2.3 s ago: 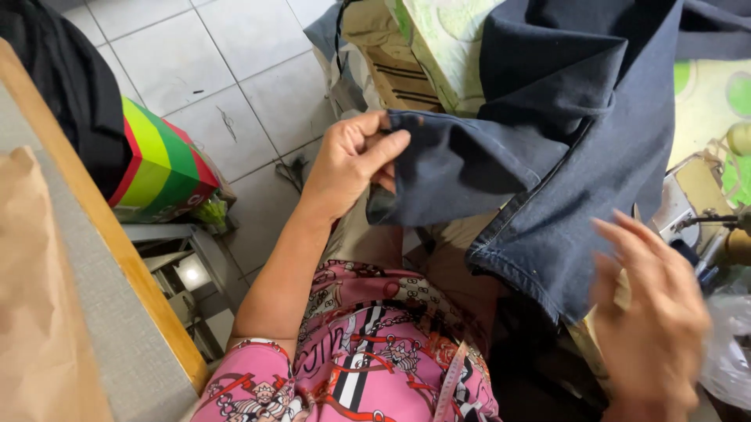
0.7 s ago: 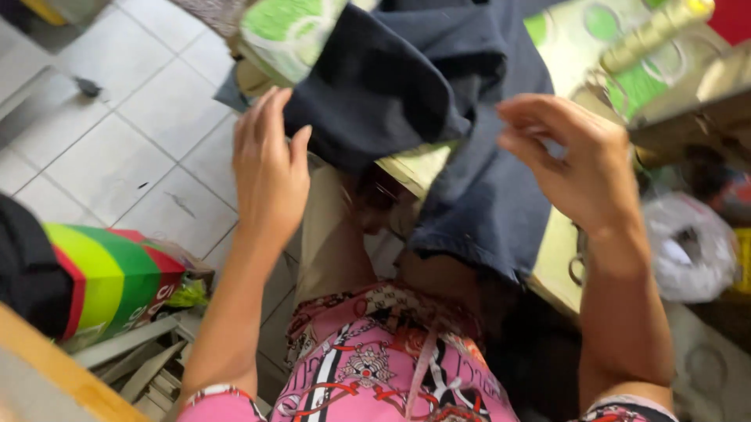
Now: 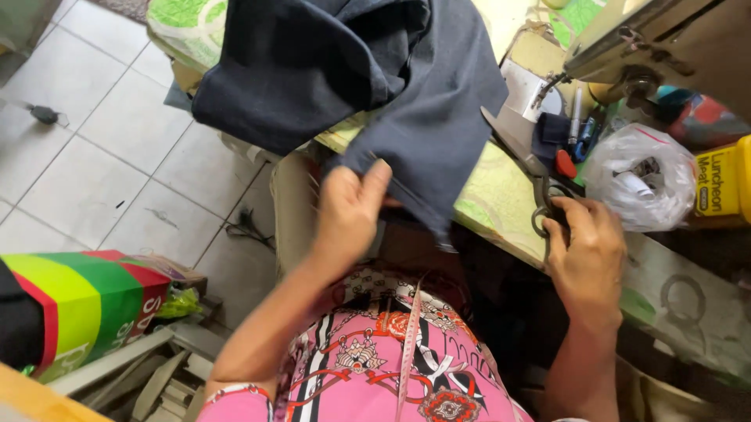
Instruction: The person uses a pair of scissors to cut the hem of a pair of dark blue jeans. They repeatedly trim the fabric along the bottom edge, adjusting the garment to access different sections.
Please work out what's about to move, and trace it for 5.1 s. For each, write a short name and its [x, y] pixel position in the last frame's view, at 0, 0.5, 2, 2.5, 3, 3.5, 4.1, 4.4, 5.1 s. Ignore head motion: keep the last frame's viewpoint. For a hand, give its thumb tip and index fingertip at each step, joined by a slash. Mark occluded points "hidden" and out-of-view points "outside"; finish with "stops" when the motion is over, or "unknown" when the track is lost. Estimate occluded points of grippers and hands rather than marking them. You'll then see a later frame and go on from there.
dark blue jeans: [375, 76] [352, 74] [324, 29] [283, 1] outside outside outside outside outside
large metal tailor's scissors: [532, 168] [533, 187] hidden [453, 186] stops
left hand: [388, 167]/[362, 204] [355, 188]/[344, 154] [230, 166]/[223, 158] [204, 106]/[185, 87] [263, 121]/[221, 101] [253, 126]/[226, 110] [269, 127]/[252, 120] [273, 132]/[255, 120] [262, 130]/[259, 126]
right hand: [548, 219]/[556, 199] [559, 225]/[562, 203] [341, 144]/[314, 127] [203, 114]/[178, 75] [240, 89]/[242, 87] [246, 82]/[263, 89] [291, 119]/[286, 113] [292, 119]/[293, 107] [280, 112]/[270, 109]

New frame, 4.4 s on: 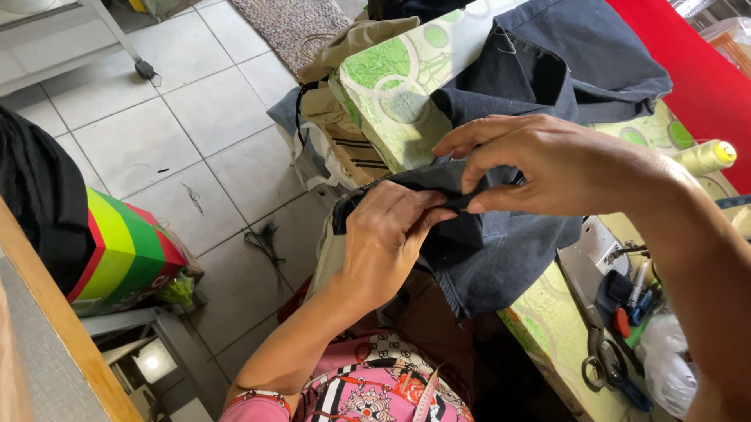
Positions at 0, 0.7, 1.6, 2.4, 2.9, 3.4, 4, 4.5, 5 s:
dark blue jeans: [534, 108] [530, 124] [521, 198] [519, 218] [506, 214] [492, 205] [479, 200] [475, 202] [469, 202]
large metal tailor's scissors: [589, 319] [589, 319] [594, 320] [607, 369] [479, 373] [467, 349] [459, 338] [461, 344] [459, 328]
left hand: [450, 213]/[440, 197] [445, 208]/[439, 202] [379, 197]/[381, 214] [441, 261]/[415, 263] [438, 278]/[421, 277] [434, 279]/[417, 268] [431, 282]/[407, 270] [414, 252]/[399, 249] [417, 268]/[390, 262]
right hand: [472, 210]/[471, 200] [459, 199]/[448, 192] [600, 356]/[613, 341] [601, 411]/[604, 388] outside/[481, 420] [477, 395]/[476, 394] [459, 383]/[478, 389] [463, 387]/[478, 396] [477, 376]/[479, 380]

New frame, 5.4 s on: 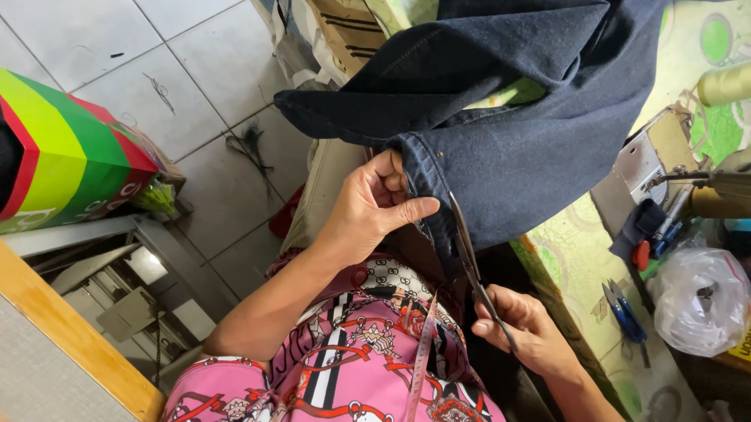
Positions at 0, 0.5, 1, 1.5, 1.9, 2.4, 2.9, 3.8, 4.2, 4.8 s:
dark blue jeans: [522, 111] [528, 110] [516, 104] [512, 97] [501, 98] [513, 97] [518, 98] [633, 91] outside outside
large metal tailor's scissors: [474, 275] [474, 266] [471, 276] [467, 268] [463, 261] [464, 252] [500, 303] [644, 274] stops
left hand: [435, 206]/[402, 191] [438, 215]/[405, 197] [428, 170]/[414, 187] [415, 196]/[406, 177] [415, 200]/[394, 186] [425, 211]/[393, 194] [416, 192]/[410, 187] [465, 171]/[456, 205] [631, 122]/[621, 125] [492, 156]/[484, 119]
right hand: [472, 324]/[496, 328] [473, 318]/[497, 320] [467, 322]/[488, 328] [472, 318]/[487, 321] [464, 313]/[492, 313] [468, 305]/[491, 306] [504, 350]/[514, 334] [536, 295]/[549, 296] [661, 33]/outside [571, 22]/[560, 33]

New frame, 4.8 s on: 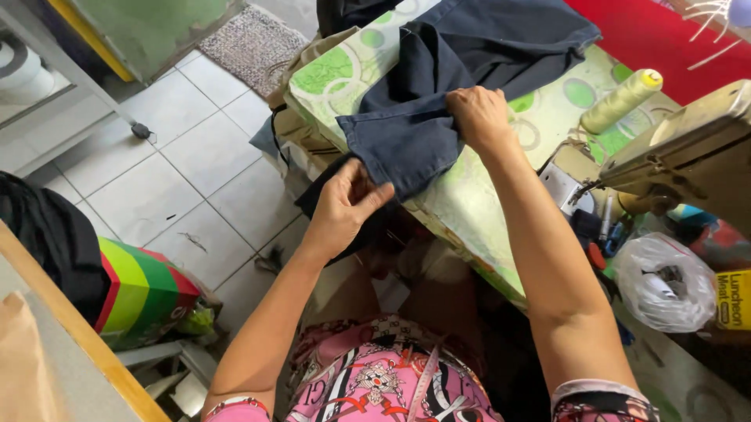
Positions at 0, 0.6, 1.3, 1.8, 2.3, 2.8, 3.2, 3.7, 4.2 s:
dark blue jeans: [440, 88] [430, 93] [426, 119] [427, 114] [424, 99] [415, 88] [410, 86] [405, 85] [405, 83]
large metal tailor's scissors: [569, 256] [569, 256] [569, 256] [566, 264] [533, 257] [392, 248] [380, 220] [377, 211] [382, 219]
left hand: [394, 189]/[384, 170] [360, 143]/[321, 114] [357, 140]/[362, 143] [357, 149]/[358, 108] [352, 152]/[361, 124] [350, 149]/[356, 118] [356, 154]/[352, 109] [354, 158]/[346, 108] [352, 148]/[351, 119]
right hand: [457, 109]/[453, 116] [463, 102]/[445, 95] [500, 223]/[503, 207] [580, 299]/[584, 274] [534, 296]/[528, 281] [388, 281]/[400, 287] [380, 249]/[389, 260] [375, 245]/[383, 254] [379, 256]/[391, 263]

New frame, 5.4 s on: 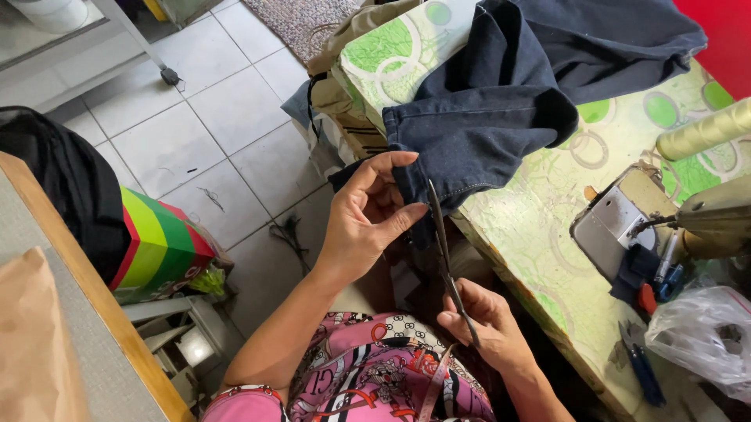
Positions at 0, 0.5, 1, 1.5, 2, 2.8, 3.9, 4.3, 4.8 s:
dark blue jeans: [505, 94] [501, 95] [502, 109] [501, 119] [496, 121] [494, 123] [493, 133] [491, 137] [494, 140]
large metal tailor's scissors: [447, 270] [447, 273] [452, 304] [457, 308] [456, 306] [459, 314] [457, 320] [458, 304] [459, 307]
left hand: [426, 207]/[413, 162] [431, 226]/[413, 169] [428, 216]/[423, 180] [432, 237]/[430, 193] [432, 239]/[428, 192] [438, 248]/[433, 204] [432, 224]/[435, 213] [439, 246]/[440, 206] [444, 252]/[444, 204]
right hand: [438, 315]/[459, 322] [447, 325]/[455, 329] [442, 346]/[465, 353] [449, 351]/[460, 355] [445, 352]/[471, 356] [446, 363]/[476, 367] [450, 368]/[467, 375] [461, 358]/[466, 361] [459, 358]/[466, 361]

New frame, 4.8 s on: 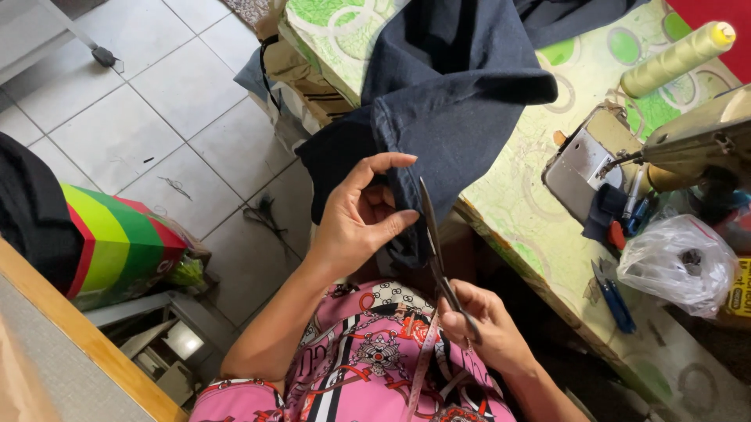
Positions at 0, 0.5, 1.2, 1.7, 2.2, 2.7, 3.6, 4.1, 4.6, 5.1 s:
large metal tailor's scissors: [439, 267] [436, 263] [439, 263] [442, 268] [437, 250] [441, 253] [439, 241] [440, 238] [442, 233] [441, 228]
left hand: [418, 214]/[412, 163] [416, 220]/[409, 162] [387, 165]/[389, 172] [403, 190]/[386, 162] [398, 186]/[383, 154] [400, 186]/[387, 163] [400, 182]/[383, 182] [397, 184]/[386, 178] [402, 186]/[396, 191] [407, 190]/[395, 194]
right hand: [443, 318]/[450, 319] [435, 314]/[449, 315] [432, 307]/[453, 311] [437, 312]/[456, 316] [445, 297]/[455, 299] [441, 303]/[463, 305] [445, 281]/[454, 285] [437, 285]/[460, 284] [444, 278]/[465, 281] [440, 276]/[460, 275]

